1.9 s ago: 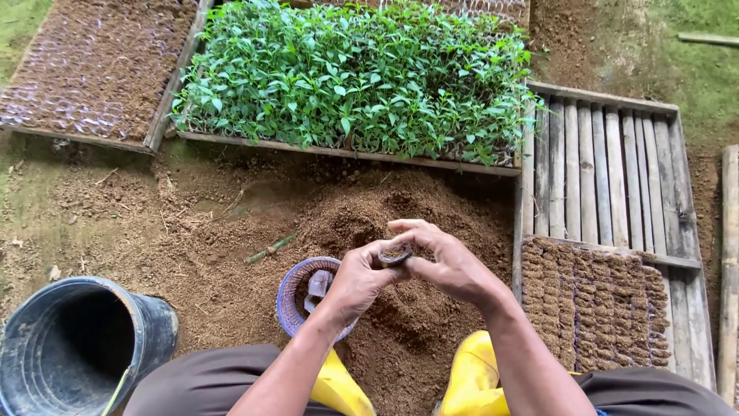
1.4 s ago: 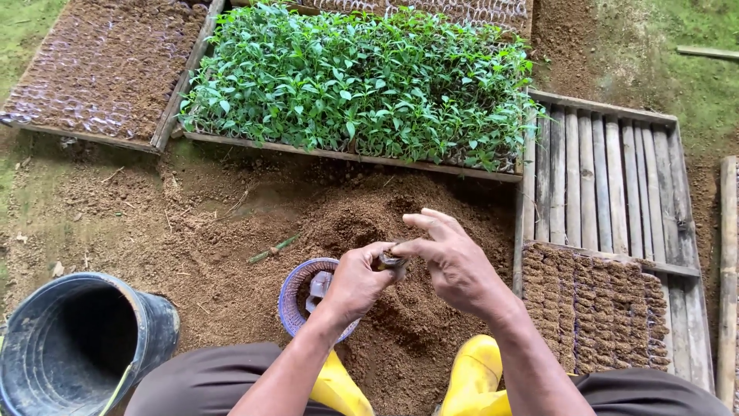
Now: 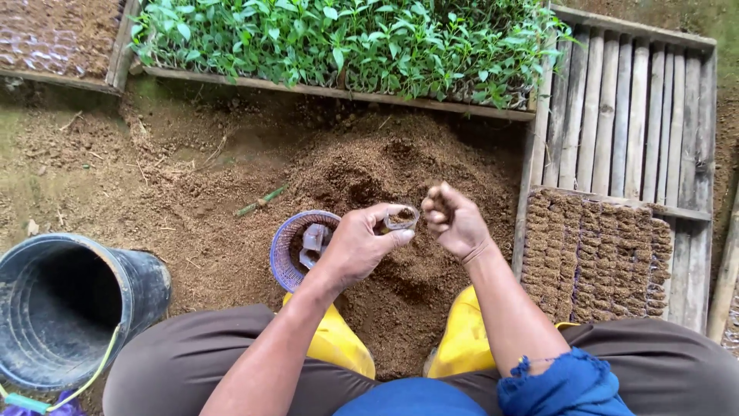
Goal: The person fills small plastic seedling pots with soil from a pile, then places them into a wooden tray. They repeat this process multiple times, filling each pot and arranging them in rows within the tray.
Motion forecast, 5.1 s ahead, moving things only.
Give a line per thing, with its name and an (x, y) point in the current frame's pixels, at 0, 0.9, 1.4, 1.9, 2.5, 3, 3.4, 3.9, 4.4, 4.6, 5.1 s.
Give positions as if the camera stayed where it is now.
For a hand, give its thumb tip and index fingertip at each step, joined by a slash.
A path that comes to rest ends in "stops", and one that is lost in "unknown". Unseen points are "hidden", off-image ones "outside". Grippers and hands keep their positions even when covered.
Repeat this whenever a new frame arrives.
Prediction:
small clear plastic seedling pot: (400, 220) (417, 244) (419, 247) (418, 249) (405, 229) (397, 234) (406, 221) (401, 224) (406, 245) stops
left hand: (415, 229)/(414, 204) (430, 264)/(427, 234) (432, 265)/(434, 245) (425, 266)/(423, 257) (425, 252)/(427, 221) (401, 249)/(406, 221) (403, 245)/(411, 195) (420, 247)/(417, 198) (426, 260)/(432, 236) (430, 257)/(433, 228) (429, 260)/(428, 232)
right hand: (443, 184)/(431, 193) (457, 161)/(448, 199) (452, 167)/(443, 216) (446, 174)/(442, 233) (460, 193)/(397, 215) (447, 224)/(397, 226) (431, 232)/(418, 191) (445, 231)/(401, 204) (444, 242)/(386, 231) (422, 246)/(397, 219) (465, 201)/(456, 192)

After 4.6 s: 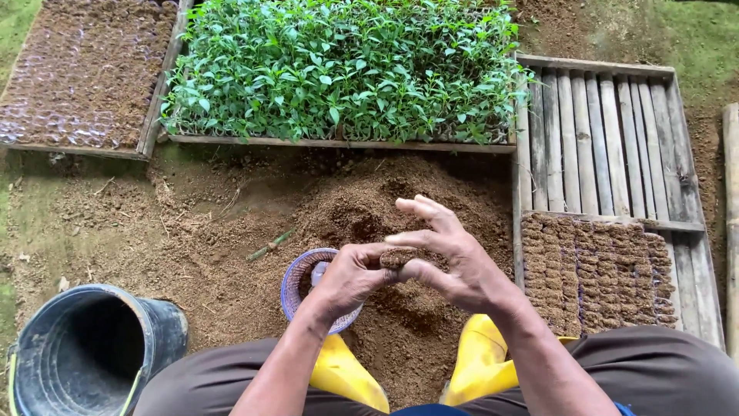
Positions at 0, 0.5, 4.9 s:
left hand: (414, 275)/(417, 250) (416, 280)/(415, 255) (337, 226)/(338, 195)
right hand: (405, 265)/(382, 243) (441, 224)/(433, 217) (700, 241)/(703, 227)

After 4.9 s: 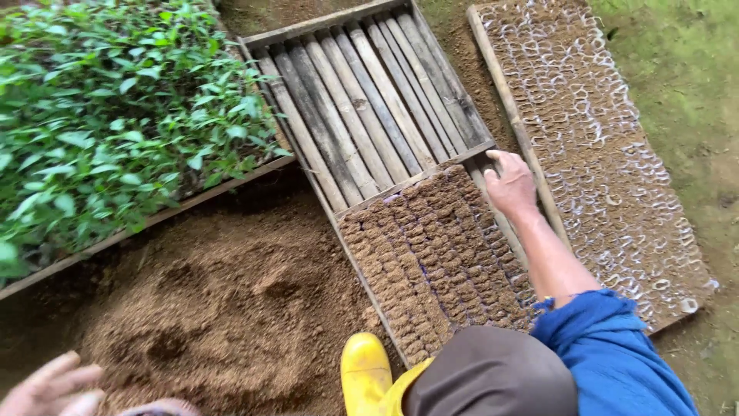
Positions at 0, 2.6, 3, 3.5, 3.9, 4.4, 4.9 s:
left hand: (101, 401)/(83, 354) outside outside outside outside outside (144, 392)/(147, 408)
right hand: (490, 171)/(488, 154) (592, 267)/(552, 232) outside outside unknown

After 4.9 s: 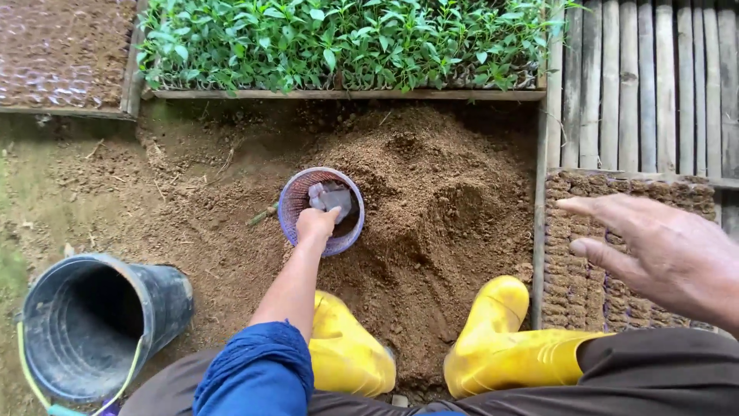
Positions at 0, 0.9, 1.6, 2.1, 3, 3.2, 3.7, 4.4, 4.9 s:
small clear plastic seedling pot: hidden (321, 214) (305, 200) (365, 192) (438, 267) (440, 270) (442, 267) (439, 262) (437, 258)
left hand: (338, 208)/(330, 221) (318, 222)/(323, 227) (302, 213)/(309, 228) (381, 209)/(389, 211) (442, 247)/(446, 244) (445, 250)/(448, 253) (437, 241)/(440, 259) (445, 247)/(436, 253) (439, 238)/(432, 255)
right hand: (575, 248)/(560, 200) (561, 237)/(546, 194) (572, 239)/(563, 198) (517, 228)/(504, 196) (441, 255)/(441, 260) (443, 252)/(441, 262) (441, 243)/(437, 259) (445, 244)/(437, 258) (445, 246)/(443, 261)

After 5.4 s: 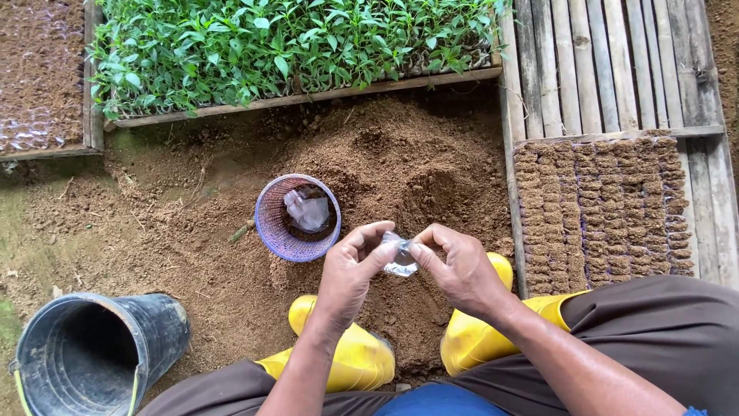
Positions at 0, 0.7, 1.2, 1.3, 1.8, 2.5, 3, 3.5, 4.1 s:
small clear plastic seedling pot: (400, 254) (396, 271) (403, 271) (403, 268) (402, 266) (402, 267) (405, 268) (415, 252) (413, 245)
left hand: (395, 243)/(395, 227) (397, 275)/(398, 255) (402, 255)/(402, 259) (398, 251)/(399, 256) (390, 243)/(388, 250) (400, 240)/(396, 255) (402, 241)/(403, 255) (404, 261)/(405, 249) (412, 250)/(397, 236)
right hand: (409, 249)/(410, 257) (408, 255)/(409, 263) (414, 260)/(412, 271) (415, 261)/(412, 271) (416, 263)/(411, 272) (408, 261)/(405, 264) (404, 261)/(409, 265) (418, 242)/(424, 252) (431, 234)/(425, 238)

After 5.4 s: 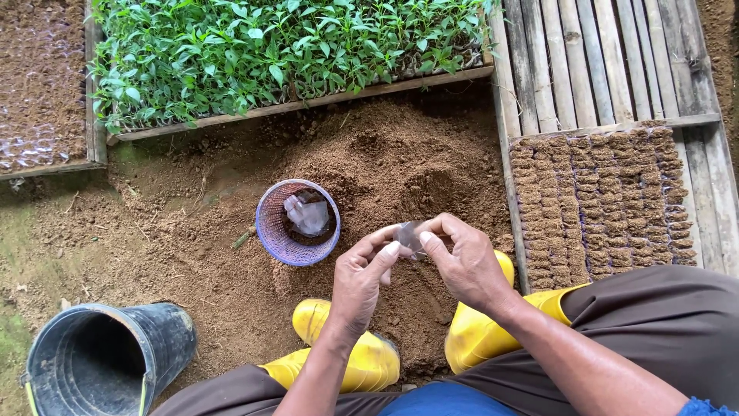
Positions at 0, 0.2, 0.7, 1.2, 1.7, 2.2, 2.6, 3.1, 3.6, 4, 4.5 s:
small clear plastic seedling pot: (409, 239) (408, 245) (408, 244) (350, 225) (312, 221) (325, 209) (349, 218) (355, 231) (349, 238) (361, 243) (378, 245)
left hand: (399, 245)/(402, 227) (400, 247)/(409, 236) (389, 247)/(400, 229) (352, 247)/(351, 223) (314, 248)/(312, 221) (336, 239)/(322, 211) (369, 244)/(358, 218) (371, 259)/(364, 230) (367, 265)/(361, 234) (374, 269)/(370, 243) (386, 273)/(380, 252)
right hand: (420, 234)/(418, 244) (419, 234)/(417, 245) (420, 236)/(417, 248) (404, 200)/(400, 186) (367, 239)/(376, 203) (376, 229)/(376, 231) (389, 199)/(382, 195) (394, 191)/(385, 190) (387, 200)/(385, 197) (401, 175)/(386, 189) (378, 179)/(376, 206)

